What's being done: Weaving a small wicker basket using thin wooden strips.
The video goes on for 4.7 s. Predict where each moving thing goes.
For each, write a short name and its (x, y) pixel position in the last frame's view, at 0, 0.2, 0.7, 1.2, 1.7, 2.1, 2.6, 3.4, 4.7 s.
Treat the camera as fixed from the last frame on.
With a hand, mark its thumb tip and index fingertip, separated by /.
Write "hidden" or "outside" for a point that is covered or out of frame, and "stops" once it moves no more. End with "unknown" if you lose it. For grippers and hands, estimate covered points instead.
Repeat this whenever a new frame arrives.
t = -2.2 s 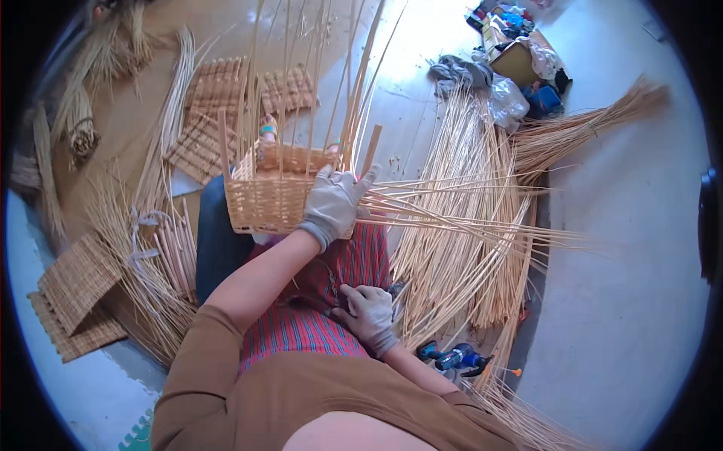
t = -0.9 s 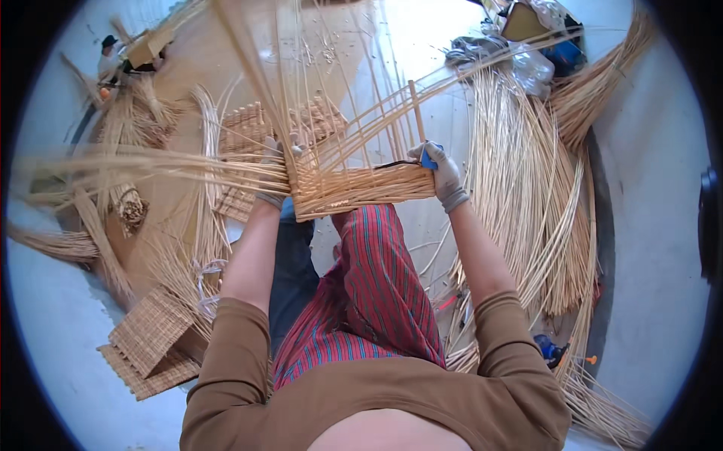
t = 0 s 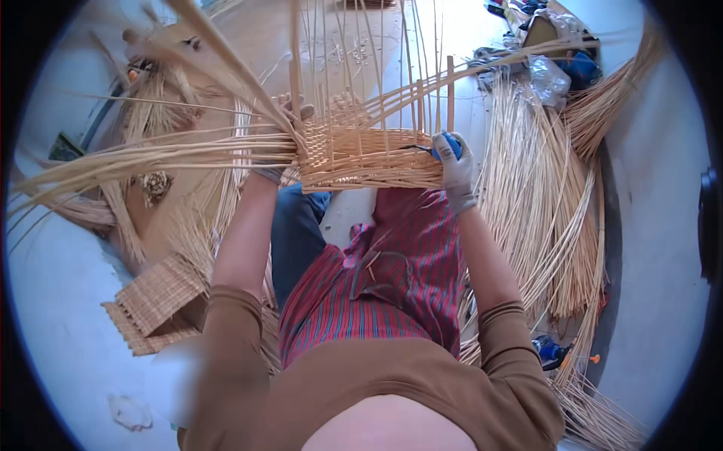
partly woven wicker basket: (367, 158) (359, 187) (364, 186) (364, 180) (368, 190) (363, 184) (358, 182) (355, 190) (359, 191)
blue and white tape measure: (447, 147) (427, 190) (424, 246) (419, 303) (419, 303) (419, 303) (419, 303) (419, 303) hidden
left hand: (282, 109)/(297, 102) (272, 150)/(288, 139) (302, 201)/(292, 187) (338, 214)/(336, 179) (337, 212)/(339, 186) (363, 221)/(364, 182) (388, 215)/(380, 182) (265, 158)/(264, 147) (323, 219)/(311, 215)
right hand: (436, 141)/(439, 141) (422, 174)/(424, 175) (395, 309)/(401, 288) (343, 215)/(347, 168) (334, 217)/(350, 188) (394, 213)/(403, 159) (387, 218)/(398, 180) (420, 160)/(417, 169) (395, 293)/(397, 269)

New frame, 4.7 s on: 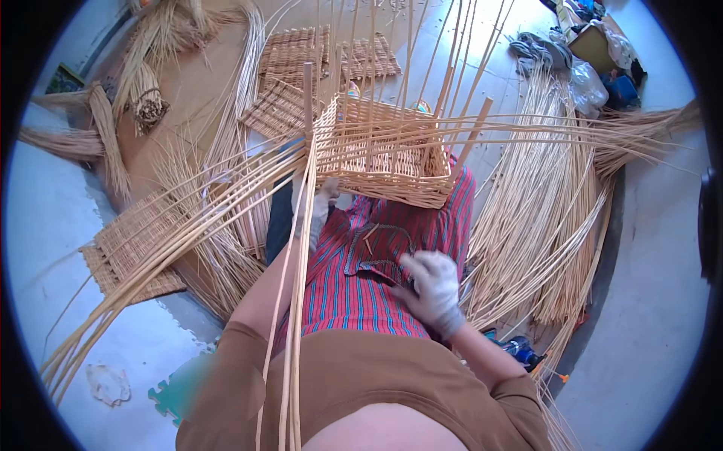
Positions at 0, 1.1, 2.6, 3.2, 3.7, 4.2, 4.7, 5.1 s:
blue and white tape measure: hidden (432, 93) hidden hidden (426, 288) stops
left hand: (333, 177)/(320, 169) (318, 72)/(316, 60) (299, 202)/(302, 194) (310, 196)/(310, 184) (318, 194)/(299, 169) (321, 191)/(315, 169) (352, 168)/(352, 166) (355, 169)/(354, 169)
right hand: (402, 278)/(410, 253) (425, 87)/(433, 92) (403, 280)/(398, 255) outside/(379, 438) (399, 141)/(401, 154) (410, 182)/(407, 189) (401, 160)/(382, 172) (327, 58)/(336, 49)

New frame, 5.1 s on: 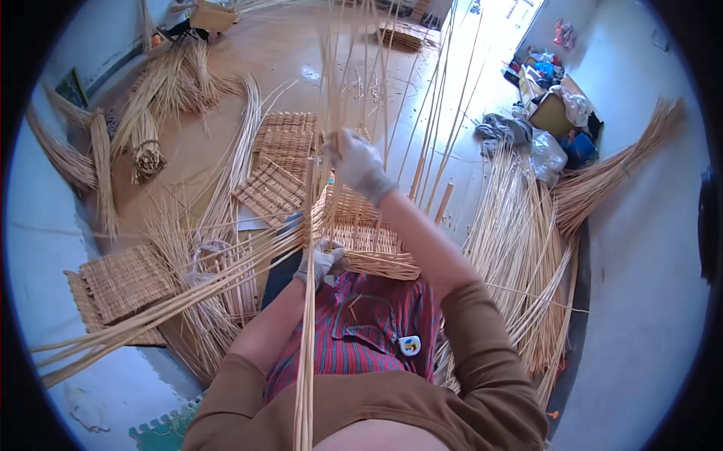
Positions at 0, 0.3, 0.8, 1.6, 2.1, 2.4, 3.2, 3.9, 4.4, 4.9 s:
left hand: (342, 250)/(340, 250) (341, 255)/(336, 244) (341, 245)/(337, 251) (355, 238)/(340, 242) (384, 248)/(374, 255) (385, 244)/(375, 256) (275, 275)/(270, 266) (262, 287)/(272, 274) (333, 251)/(310, 241) (333, 238)/(313, 235)
right hand: (329, 151)/(336, 144) (325, 214)/(331, 214) (414, 251)/(416, 247) (425, 251)/(423, 251) (426, 232)/(433, 219) (434, 214)/(444, 198) (311, 305)/(307, 285) (415, 230)/(402, 240) (402, 252)/(400, 248) (337, 169)/(346, 134)

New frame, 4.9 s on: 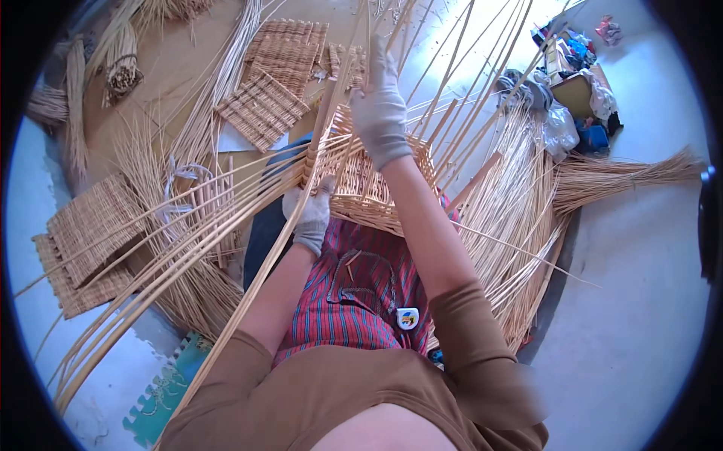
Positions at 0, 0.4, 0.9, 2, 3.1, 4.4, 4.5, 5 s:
left hand: (338, 180)/(310, 171) (320, 203)/(311, 190) (369, 192)/(366, 197) (419, 208)/(410, 188) (386, 187)/(392, 180) (412, 230)/(422, 206) (412, 228)/(423, 207) (427, 228)/(430, 203)
right hand: (360, 99)/(381, 57) (441, 224)/(439, 218) (429, 158)/(439, 140) (523, 178)/(532, 167) (439, 200)/(443, 189) (463, 174)/(451, 172) (480, 153)/(470, 143) (525, 218)/(522, 211)

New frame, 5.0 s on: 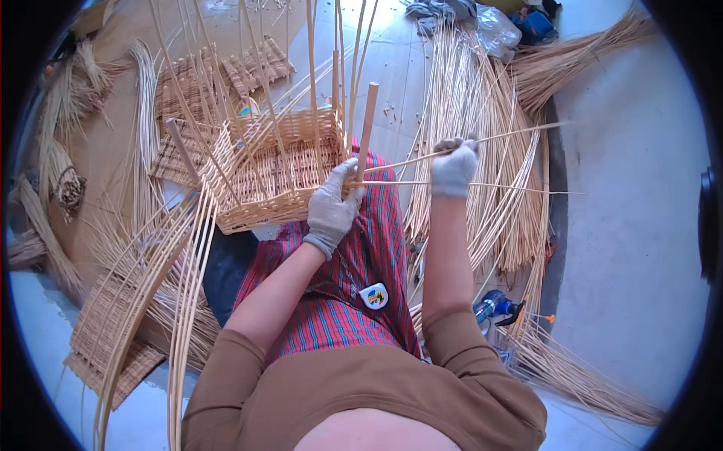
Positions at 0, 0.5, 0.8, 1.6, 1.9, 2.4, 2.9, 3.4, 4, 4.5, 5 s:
partly woven wicker basket: (277, 169) (278, 167) (283, 171) (280, 169) (279, 167) (282, 168) (282, 169) (269, 172) (284, 166) (286, 169) (293, 165)
left hand: (361, 191)/(354, 164) (351, 191)/(348, 158) (344, 190)/(352, 161) (337, 197)/(336, 177) (340, 200)/(338, 179) (338, 201)/(338, 184) (323, 198)/(321, 188) (344, 132)/(330, 115) (279, 223)/(277, 212) (211, 231)/(205, 215) (246, 231)/(220, 201)
right hand: (471, 133)/(465, 126) (453, 89)/(439, 85) (461, 214)/(454, 217) (371, 173)/(372, 169) (365, 167)/(363, 160) (343, 163)/(346, 156) (355, 146)/(359, 133) (341, 171)/(357, 164) (350, 161)/(360, 151) (234, 195)/(252, 167) (217, 138)/(236, 128)

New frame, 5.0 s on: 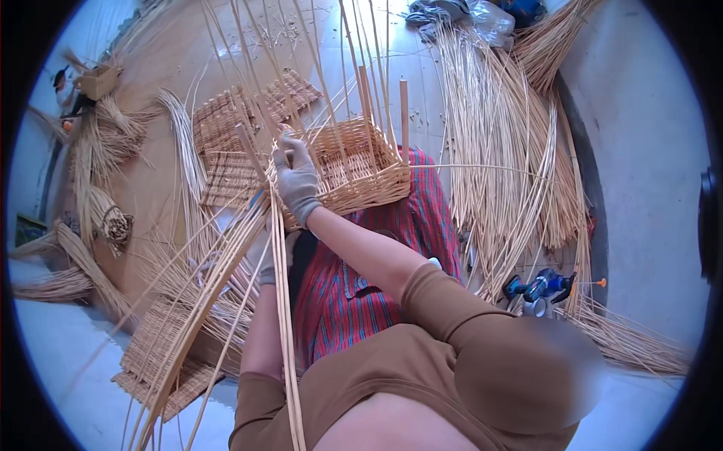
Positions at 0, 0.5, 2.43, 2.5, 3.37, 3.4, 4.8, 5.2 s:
left hand: (305, 233)/(278, 210) (307, 232)/(279, 207) (351, 173)/(347, 169) (358, 173)/(357, 176) (270, 252)/(268, 246) (269, 253)/(267, 247) (295, 241)/(282, 220) (242, 243)/(252, 218)
right hand: (271, 150)/(285, 143) (268, 154)/(260, 147) (412, 154)/(412, 148) (393, 141)/(394, 129) (308, 306)/(292, 299) (304, 312)/(287, 304) (307, 355)/(302, 340) (349, 254)/(351, 257)

